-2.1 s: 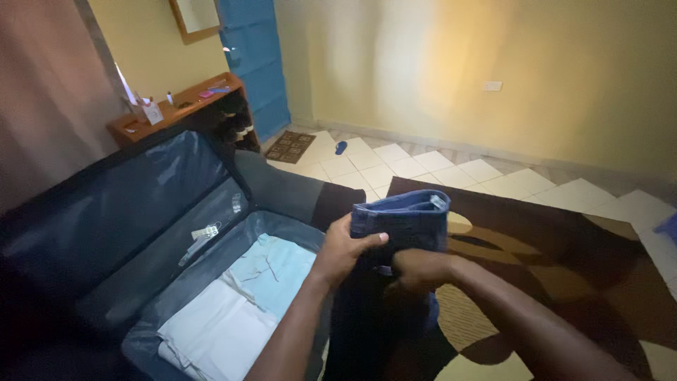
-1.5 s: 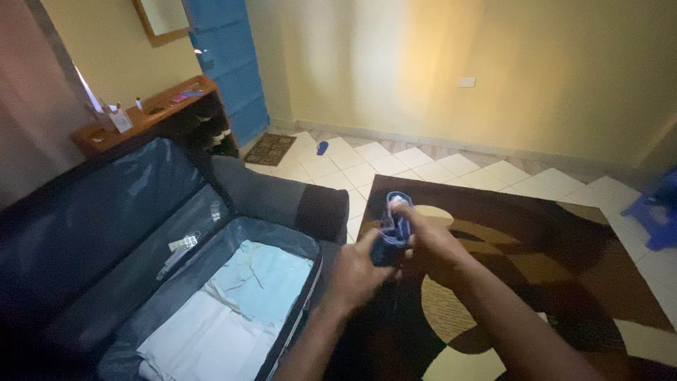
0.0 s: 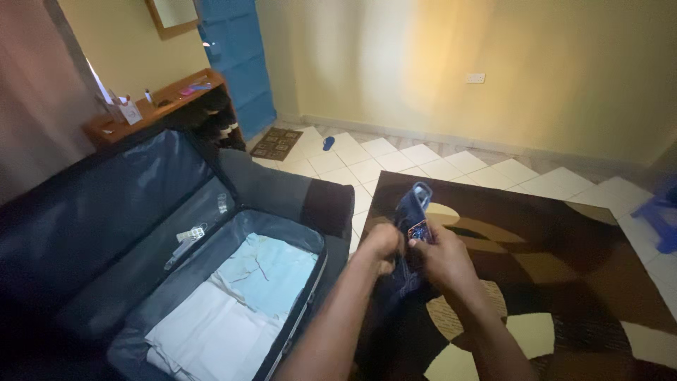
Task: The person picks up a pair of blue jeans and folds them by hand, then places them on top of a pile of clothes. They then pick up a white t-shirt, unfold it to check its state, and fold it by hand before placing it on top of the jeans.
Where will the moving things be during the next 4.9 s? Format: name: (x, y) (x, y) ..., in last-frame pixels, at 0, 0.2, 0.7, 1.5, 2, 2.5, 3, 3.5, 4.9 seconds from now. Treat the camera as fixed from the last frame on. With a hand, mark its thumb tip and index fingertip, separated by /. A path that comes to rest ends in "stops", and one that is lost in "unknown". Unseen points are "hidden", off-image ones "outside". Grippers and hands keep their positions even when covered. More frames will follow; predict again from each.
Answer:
dark blue jeans: (405, 265) (397, 276) (394, 280) (422, 268) (395, 270) (390, 289) (390, 291) (404, 287) (384, 270)
left hand: (402, 243)/(403, 243) (395, 257)/(394, 260) (395, 258)/(385, 260) (425, 299)/(416, 228) (378, 243)/(383, 232) (365, 240)/(364, 232) (356, 234)/(361, 229) (356, 241)/(363, 239) (368, 234)/(384, 239)
right hand: (415, 241)/(414, 233) (406, 249)/(404, 225) (401, 255)/(397, 230) (427, 235)/(421, 225) (446, 230)/(440, 215) (431, 230)/(427, 225) (428, 244)/(420, 243) (446, 224)/(437, 230) (398, 308)/(400, 301)

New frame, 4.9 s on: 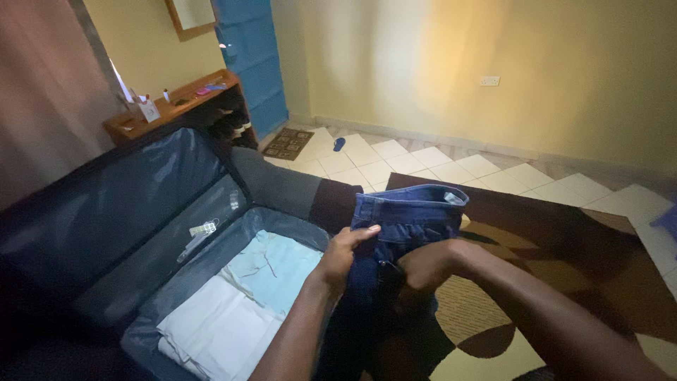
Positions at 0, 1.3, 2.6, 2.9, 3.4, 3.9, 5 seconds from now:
dark blue jeans: (389, 265) (420, 265) (407, 279) (405, 283) (408, 279) (414, 257) (393, 268)
left hand: (374, 229)/(389, 234) (418, 294)/(408, 275) (375, 219)/(406, 240) (377, 221)/(396, 238) (406, 262)/(401, 244) (429, 267)/(395, 225) (335, 221)/(340, 208)
right hand: (402, 303)/(405, 296) (402, 227)/(404, 241) (418, 248)/(403, 249) (418, 251)/(407, 259) (426, 245)/(415, 246) (440, 232)/(421, 239) (470, 238)/(460, 227)

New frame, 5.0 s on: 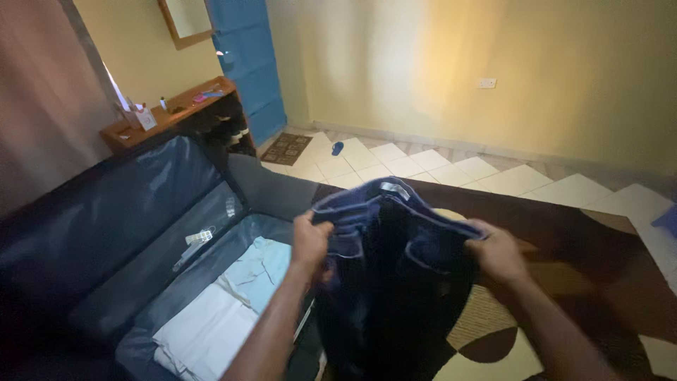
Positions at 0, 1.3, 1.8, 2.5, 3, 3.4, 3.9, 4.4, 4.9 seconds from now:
dark blue jeans: (391, 275) (411, 293) (382, 275) (386, 285) (385, 284) (393, 283) (411, 288) (385, 268) (375, 270)
left hand: (332, 229)/(336, 216) (393, 238)/(399, 234) (373, 218)/(382, 206) (363, 228)/(369, 220) (356, 205)/(368, 201) (358, 218)/(343, 186) (377, 241)/(380, 226) (391, 229)/(384, 223) (394, 232)/(385, 222)
right hand: (468, 244)/(457, 233) (414, 209)/(418, 217) (412, 272)/(404, 227) (442, 256)/(434, 209) (440, 263)/(449, 225) (444, 240)/(434, 246) (461, 218)/(446, 218) (387, 277)/(379, 265) (382, 292)/(390, 295)

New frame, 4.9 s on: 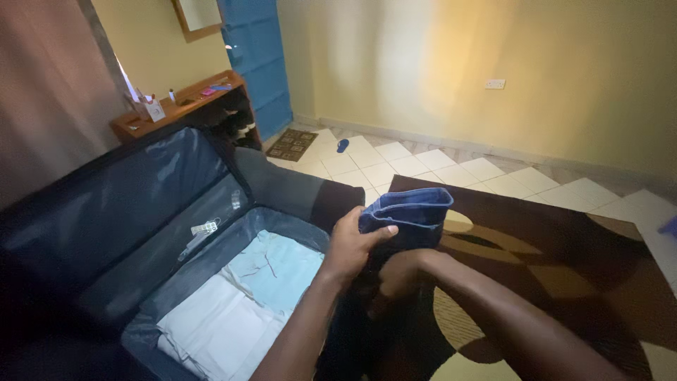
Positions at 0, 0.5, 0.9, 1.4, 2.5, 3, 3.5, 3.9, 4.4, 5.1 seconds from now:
dark blue jeans: (376, 267) (386, 280) (384, 265) (411, 279) (394, 290) (388, 294) (381, 302) (376, 304) stops
left hand: (396, 229)/(387, 219) (384, 225)/(377, 216) (391, 235)/(382, 224) (400, 285)/(413, 264) (386, 259)/(401, 270) (383, 276)/(390, 283) (378, 278)/(385, 288) (374, 279)/(381, 291) (374, 283)/(382, 295) (377, 278)/(381, 297)
right hand: (382, 288)/(390, 292) (398, 273)/(380, 269) (422, 208)/(401, 228) (394, 234)/(395, 245) (407, 247)/(396, 256) (403, 259)/(398, 270) (395, 262)/(391, 275) (392, 263)/(387, 277) (392, 264)/(387, 277) (391, 268)/(385, 282)

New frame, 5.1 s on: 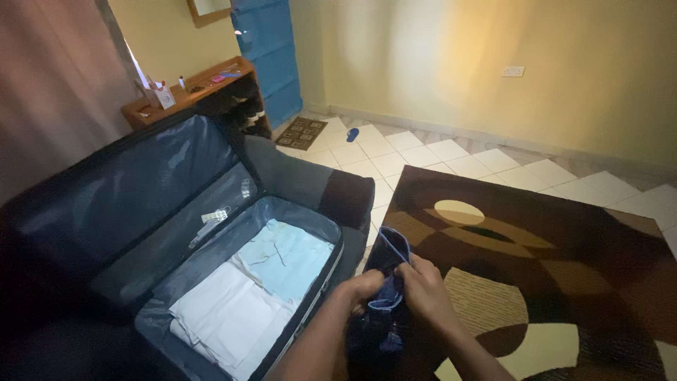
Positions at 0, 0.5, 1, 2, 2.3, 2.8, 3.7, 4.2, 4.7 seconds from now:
dark blue jeans: (387, 302) (400, 295) (412, 272) (406, 281) (398, 269) (390, 266) (400, 287) (409, 286) (398, 275)
left hand: (387, 273)/(390, 292) (390, 273)/(391, 276) (426, 295)/(409, 243) (377, 247)/(391, 229) (388, 238)/(401, 219) (391, 240)/(383, 212) (358, 230)/(385, 218) (383, 247)/(380, 234) (395, 222)/(394, 218)
right hand: (402, 264)/(397, 277) (414, 258)/(406, 269) (433, 237)/(419, 247) (440, 244)/(447, 227) (414, 257)/(418, 232) (411, 265)/(410, 225) (432, 256)/(430, 230) (441, 238)/(439, 231) (418, 246)/(408, 229)

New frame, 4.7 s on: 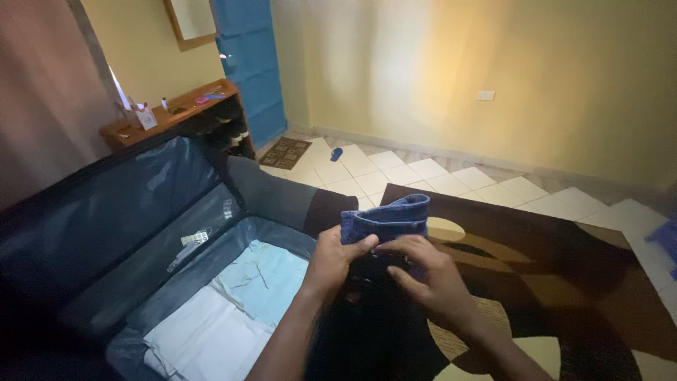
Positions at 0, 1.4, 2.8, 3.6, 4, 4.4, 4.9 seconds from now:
dark blue jeans: (379, 294) (376, 302) (376, 305) (405, 285) (386, 300) (382, 308) (381, 312)
left hand: (375, 241)/(375, 237) (383, 262)/(381, 256) (375, 253)/(374, 252) (399, 292)/(397, 259) (381, 268)/(395, 274) (379, 278)/(394, 287) (376, 286)/(395, 294)
right hand: (398, 265)/(389, 247) (390, 308)/(384, 297) (374, 293)/(371, 290) (408, 257)/(401, 266) (395, 264)/(391, 261) (393, 274)/(393, 279) (387, 283)/(388, 284)

